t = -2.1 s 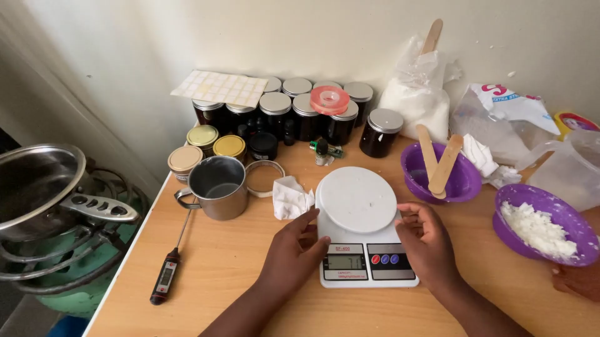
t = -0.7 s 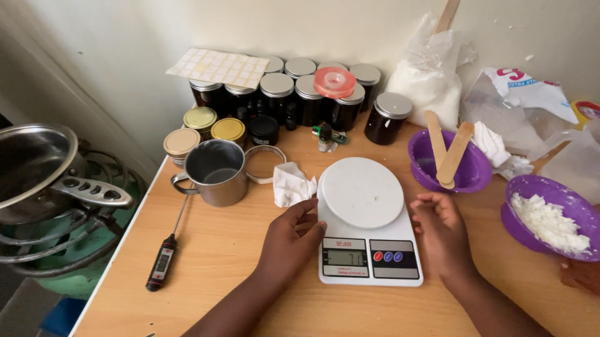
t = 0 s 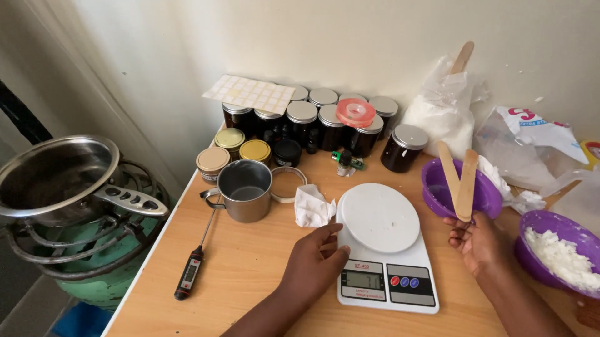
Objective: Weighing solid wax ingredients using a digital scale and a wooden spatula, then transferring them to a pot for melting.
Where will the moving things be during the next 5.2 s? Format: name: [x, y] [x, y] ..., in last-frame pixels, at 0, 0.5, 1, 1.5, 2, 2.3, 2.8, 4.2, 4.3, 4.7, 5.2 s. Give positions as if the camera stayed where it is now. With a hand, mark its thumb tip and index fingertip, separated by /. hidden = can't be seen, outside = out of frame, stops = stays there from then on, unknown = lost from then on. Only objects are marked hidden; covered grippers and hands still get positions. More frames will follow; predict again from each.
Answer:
white digital scale: [384, 248] [387, 250] [426, 253] [432, 254] stops
purple plastic bowl: [460, 191] [438, 195] [433, 202] [439, 195] stops
pair of wooden sticks: [460, 183] [435, 187] [428, 192] [437, 191] [437, 191] [437, 191] [437, 191] [429, 175] [429, 176] [482, 170] [559, 239]
plastic bag of white wax: [442, 114] [442, 114] [442, 114] [442, 114] [442, 114] [439, 115] [476, 85] [339, 214] [343, 216] [350, 221] [343, 215]
wooden spatula: [461, 60] [461, 60] [461, 60] [461, 60] [461, 60] [460, 59] [512, 11] [373, 158] [372, 163] [393, 162] [374, 149]
crumpled white tissue: [314, 207] [314, 207] [314, 207] [317, 203] [314, 172] [314, 172] [314, 172] [314, 172] [314, 172] [314, 172] hidden
left hand: [346, 248]/[342, 226] [352, 255]/[348, 225] [379, 266]/[381, 229] [318, 236]/[320, 238] [345, 238]/[345, 223] [324, 242]/[331, 244] [322, 237]/[327, 237] [277, 215]/[321, 189] [281, 213]/[322, 191] [296, 213]/[324, 202] [292, 212]/[323, 200]
right hand: [468, 213]/[459, 216] [467, 216]/[454, 222] [462, 216]/[450, 222] [514, 199]/[522, 192] [455, 120]/[483, 107] [450, 115]/[472, 110] [514, 74]/[520, 83] [417, 205]/[421, 171] [442, 199]/[443, 198] [494, 205]/[491, 186] [574, 274]/[585, 257]

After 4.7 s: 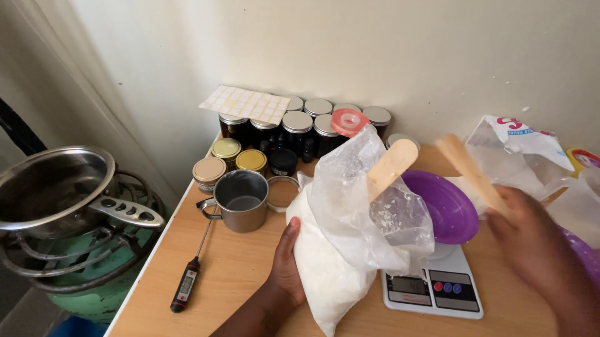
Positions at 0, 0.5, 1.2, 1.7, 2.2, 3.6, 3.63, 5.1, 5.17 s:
pair of wooden sticks: [475, 176] [551, 243] [539, 227] [548, 243] stops
plastic bag of white wax: [349, 227] [341, 221] [337, 217] [337, 216] [340, 218] [321, 206] [321, 205] [326, 212] [327, 211]
wooden spatula: [390, 169] [372, 157] [363, 155] [388, 168] [411, 179] [392, 170] [393, 168] [410, 178] [410, 176]
left hand: [295, 221]/[322, 209] [292, 219]/[321, 207] [290, 214]/[315, 199] [288, 210]/[310, 198] [295, 208]/[317, 200] [277, 204]/[303, 192] stops
right hand: [487, 210]/[484, 192] [566, 277]/[576, 261] [529, 224]/[533, 210] [387, 167]/[380, 147] [421, 166]/[405, 167] [437, 301]/[450, 313] [438, 302]/[451, 313] [479, 173]/[470, 135] [462, 164]/[455, 133]

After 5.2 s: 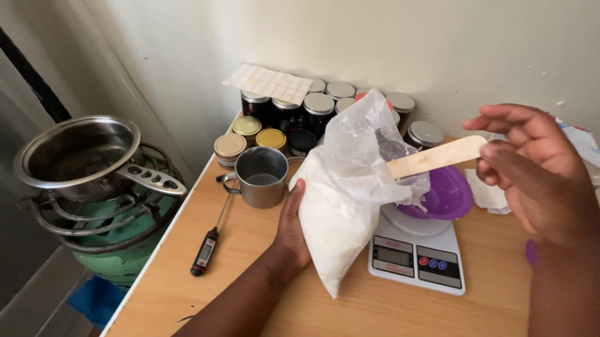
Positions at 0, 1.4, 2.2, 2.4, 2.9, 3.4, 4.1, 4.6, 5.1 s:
wooden spatula: [436, 157] [431, 161] [432, 157] [433, 160] [435, 164] [444, 166] [426, 171] [448, 157] [469, 150]
right hand: [490, 150]/[485, 119] [427, 283]/[429, 283] [519, 114]/[453, 126] [467, 137]/[446, 136] [456, 155]/[441, 145] [474, 147]/[454, 152] [452, 157]/[438, 160] [489, 146]/[479, 144] [520, 137]/[510, 134]

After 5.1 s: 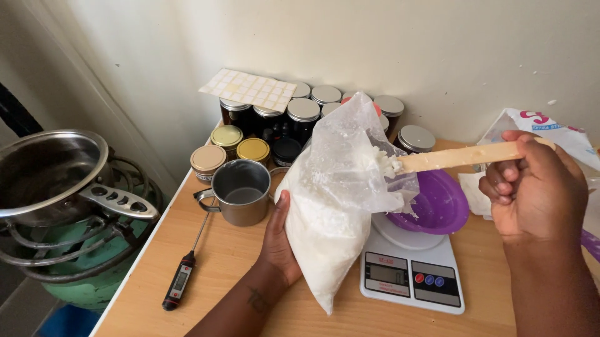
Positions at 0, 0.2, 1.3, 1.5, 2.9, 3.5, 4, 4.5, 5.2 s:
wooden spatula: [464, 156] [473, 155] [530, 144] [532, 153] [493, 161] [511, 142] [457, 165] [418, 177] [406, 179]
right hand: [518, 142]/[507, 139] [527, 139]/[516, 137] outside/[599, 132] [598, 143]/[588, 144] [528, 144]/[510, 143] outside [514, 139]/[496, 146] [441, 158]/[425, 163] [430, 165]/[416, 166]

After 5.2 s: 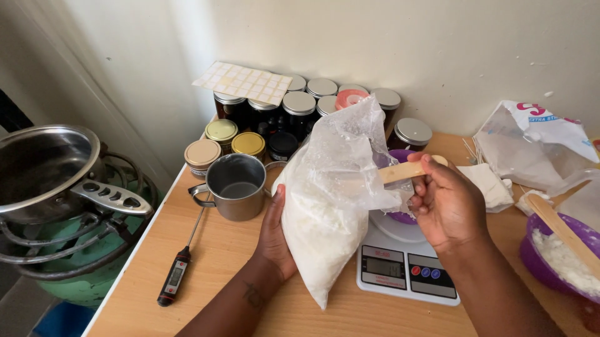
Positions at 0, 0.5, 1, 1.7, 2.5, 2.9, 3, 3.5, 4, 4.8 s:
wooden spatula: [403, 171] [404, 166] [426, 157] [449, 153] [445, 155] [448, 153] [452, 151] [470, 143] [503, 131] [497, 164]
right hand: [427, 157]/[413, 158] [437, 152]/[427, 153] [474, 139]/[459, 141] [503, 132]/[486, 135] [499, 132]/[483, 136] [501, 132]/[487, 135] [504, 132]/[489, 134] [534, 124]/[519, 126] [579, 124]/[565, 122] [541, 142]/[521, 137]

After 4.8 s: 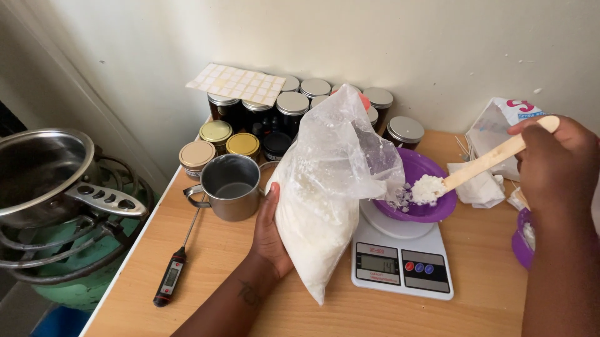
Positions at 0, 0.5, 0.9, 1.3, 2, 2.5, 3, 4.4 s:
wooden spatula: [487, 160] [456, 164] [507, 136] [481, 142] [406, 169] [398, 173] [423, 153] [472, 137]
left hand: [276, 185]/[307, 174] [277, 186]/[306, 174] [278, 186]/[307, 174] [280, 186]/[311, 176] [284, 189]/[318, 178] [283, 188]/[317, 179] [279, 187]/[310, 175] [278, 186]/[307, 175]
right hand: [530, 138]/[511, 133] [475, 145]/[463, 144] [566, 148]/[568, 119] [576, 118]/[548, 122] [426, 146]/[408, 156] [423, 150]/[410, 157] [476, 132]/[460, 137] [533, 123]/[523, 124]

